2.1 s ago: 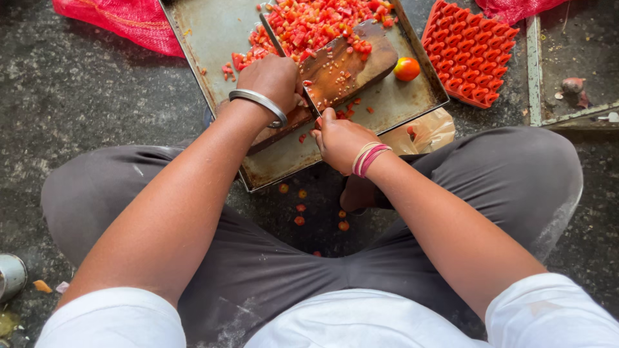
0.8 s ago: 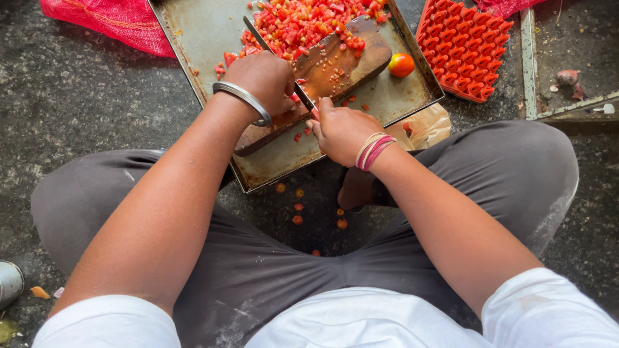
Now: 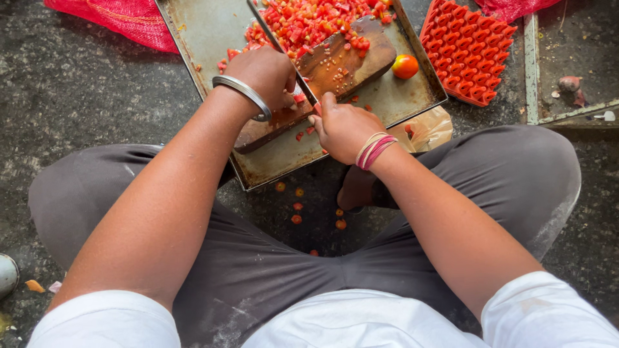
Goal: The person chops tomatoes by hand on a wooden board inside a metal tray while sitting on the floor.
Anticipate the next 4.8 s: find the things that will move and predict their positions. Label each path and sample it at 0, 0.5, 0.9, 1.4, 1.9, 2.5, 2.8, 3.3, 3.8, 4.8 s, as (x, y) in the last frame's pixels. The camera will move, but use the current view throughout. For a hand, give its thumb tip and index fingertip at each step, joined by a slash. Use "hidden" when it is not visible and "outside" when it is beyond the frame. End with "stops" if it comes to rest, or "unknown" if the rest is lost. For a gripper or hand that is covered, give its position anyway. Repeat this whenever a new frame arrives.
long serrated knife with red handle: (290, 65) (286, 75) (287, 78) (286, 76) (285, 81) outside outside (301, 5) (248, 45) (247, 68)
red and yellow tomato: (405, 66) (405, 66) (405, 66) (405, 66) (405, 66) (404, 74) (404, 78) (315, 45) (331, 42) (322, 59)
left hand: (287, 102)/(286, 92) (284, 99)/(283, 95) (286, 101)/(284, 97) (284, 100)/(284, 96) (288, 105)/(286, 100) (403, 65)/(408, 62) (398, 95)/(390, 76) (306, 14)/(317, 48) (307, 27)/(330, 25) (312, 44)/(326, 67)
right hand: (315, 118)/(331, 111) (307, 123)/(322, 114) (306, 127)/(320, 115) (306, 123)/(322, 115) (303, 126)/(318, 114) (451, 28)/(455, 42) (458, 30)/(462, 45) (354, 87)/(364, 75) (334, 103)/(357, 105) (337, 90)/(342, 45)

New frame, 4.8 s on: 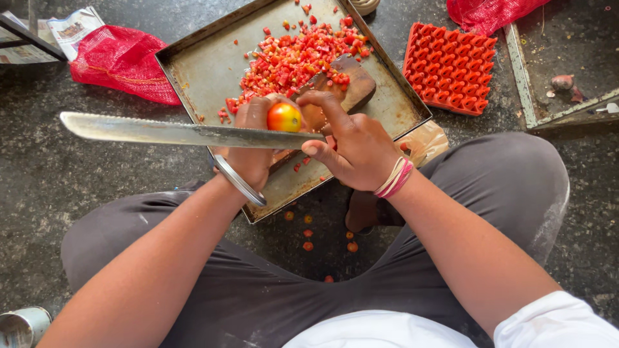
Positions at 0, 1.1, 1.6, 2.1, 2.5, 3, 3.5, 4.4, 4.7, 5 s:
long serrated knife with red handle: (218, 136) (246, 64) (232, 98) (207, 95) (232, 62) (384, 49) (343, 47) (211, 111) (219, 106) (219, 138)
red and yellow tomato: (284, 119) (302, 122) (288, 119) (287, 125) (288, 120) (365, 56) (336, 68) (259, 111) (267, 105) (260, 125)
left hand: (279, 102)/(297, 118) (285, 105)/(304, 116) (267, 94)/(287, 113) (267, 105)/(286, 119) (273, 92)/(284, 111) (269, 81)/(254, 76) (311, 62)/outside (236, 87)/(248, 88) (252, 92)/(262, 92) (258, 97)/(270, 110)
right hand: (302, 145)/(305, 100) (311, 127)/(301, 96) (297, 136)/(295, 93) (293, 143)/(284, 101) (297, 124)/(287, 94) (400, 62)/(359, 66) (357, 74)/(338, 59) (276, 138)/(271, 90) (286, 138)/(278, 88) (297, 152)/(284, 110)

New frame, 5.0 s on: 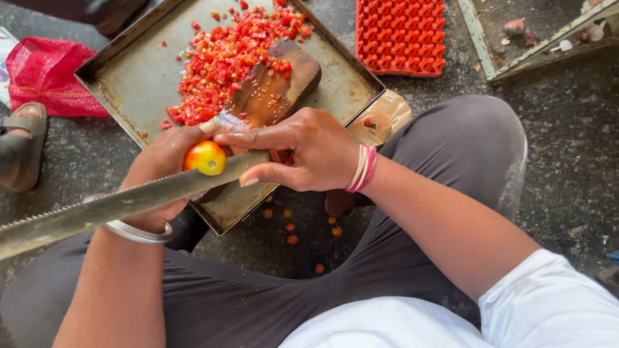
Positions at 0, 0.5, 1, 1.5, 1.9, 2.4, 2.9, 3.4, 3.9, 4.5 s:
long serrated knife with red handle: (155, 194) (157, 182) (270, 106) (282, 94) (279, 103) (266, 92) (264, 86) (219, 137) (181, 134) (185, 143)
red and yellow tomato: (205, 159) (242, 180) (249, 145) (256, 109) (254, 120) (249, 121) (261, 121) (207, 161) (210, 164) (213, 168)
yellow tomato stem-end slice: hidden (203, 133) (203, 133) (203, 133) (229, 166) (267, 213) (312, 270) hidden hidden hidden
left hand: (198, 125)/(216, 136) (236, 150)/(254, 159) (260, 140)/(241, 119) (185, 125)/(175, 120) (184, 128)/(178, 124) (188, 127)/(184, 130) (251, 209)/(258, 191) (220, 176)/(203, 150) (210, 173)/(198, 154) (212, 174)/(203, 163)
right hand: (250, 184)/(225, 140) (253, 173)/(250, 144) (254, 140)/(252, 133) (254, 108)/(258, 93) (251, 121)/(253, 106) (248, 122)/(247, 109) (250, 129)/(262, 112) (236, 168)/(228, 143) (225, 175)/(242, 163) (229, 179)/(248, 170)

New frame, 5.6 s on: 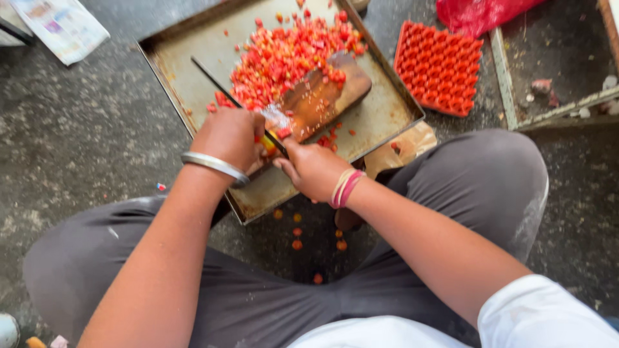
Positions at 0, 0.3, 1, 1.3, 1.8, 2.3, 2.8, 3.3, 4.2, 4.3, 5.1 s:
long serrated knife with red handle: (250, 116) (248, 118) (248, 122) (246, 118) (251, 127) (232, 135) (276, 144) (294, 137) (270, 108) (269, 105) (262, 111)
red and yellow tomato: (268, 143) (268, 146) (268, 146) (269, 143) (276, 150) (259, 157) (271, 150) (274, 142) (264, 132) (267, 135) (269, 132)
left hand: (254, 143)/(254, 136) (253, 146)/(255, 140) (254, 144)/(258, 140) (257, 141)/(260, 137) (259, 138)/(261, 132) (242, 157)/(237, 150) (275, 166)/(269, 134) (279, 157)/(269, 122) (280, 145)/(265, 120) (279, 145)/(265, 120) (268, 148)/(255, 142)
right hand: (280, 163)/(291, 156) (278, 161)/(291, 154) (279, 163)/(291, 155) (278, 161)/(291, 153) (279, 171)/(287, 163) (267, 180)/(277, 166) (288, 173)/(292, 153) (296, 171)/(304, 162) (287, 146)/(301, 141) (288, 146)/(300, 143) (291, 153)/(299, 141)

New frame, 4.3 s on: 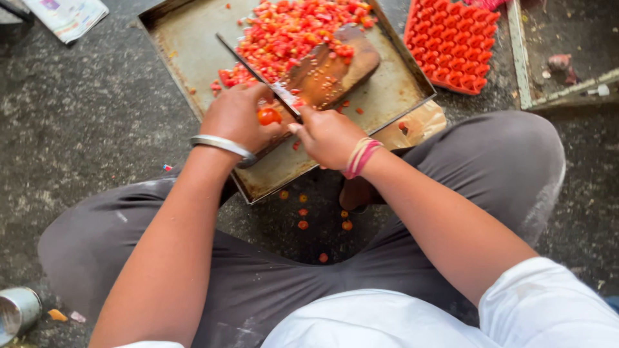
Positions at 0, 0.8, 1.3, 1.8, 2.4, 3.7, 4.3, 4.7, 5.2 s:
long serrated knife with red handle: (268, 85) (262, 92) (267, 101) (262, 102) (245, 106) (256, 128) (257, 111) (255, 110) (253, 105)
red and yellow tomato: (269, 117) (271, 114) (273, 122) (259, 118) (251, 121) (253, 120) (261, 133) (266, 128) (266, 131)
left hand: (283, 126)/(266, 102) (271, 131)/(257, 126) (285, 136)/(263, 109) (263, 127)/(248, 112) (257, 129)/(242, 121) (259, 131)/(245, 124) (261, 148)/(259, 121) (266, 136)/(252, 123) (257, 140)/(251, 129)
right hand: (291, 126)/(303, 122) (295, 133)/(302, 121) (290, 133)/(299, 135) (288, 137)/(294, 137) (278, 147)/(282, 136) (287, 162)/(299, 153) (281, 144)/(297, 146) (281, 150)/(293, 146) (279, 146)/(290, 144)

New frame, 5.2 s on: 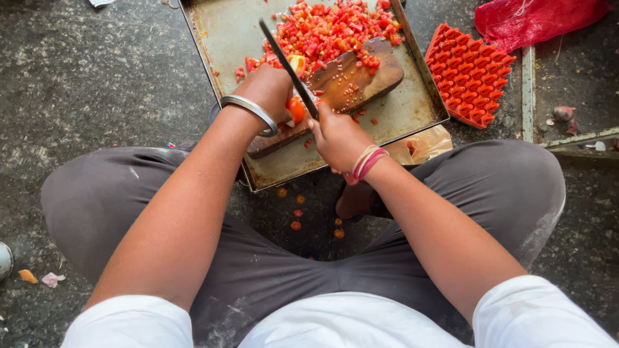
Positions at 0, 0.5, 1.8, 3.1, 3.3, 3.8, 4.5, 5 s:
long serrated knife with red handle: (295, 79) (297, 99) (290, 95) (290, 83) (290, 81) (291, 96) (291, 95) (327, 61)
left hand: (285, 116)/(282, 105) (291, 118)/(281, 100) (288, 108)/(280, 96) (293, 110)/(285, 100) (293, 111)/(285, 99) (289, 106)/(282, 95) (288, 104)/(283, 93) (303, 115)/(290, 95)
right hand: (309, 125)/(319, 127) (310, 142)/(319, 144) (307, 136)/(319, 127) (309, 127)/(321, 119) (308, 124)/(319, 116) (307, 136)/(319, 124) (310, 145)/(318, 128) (331, 106)/(344, 104)

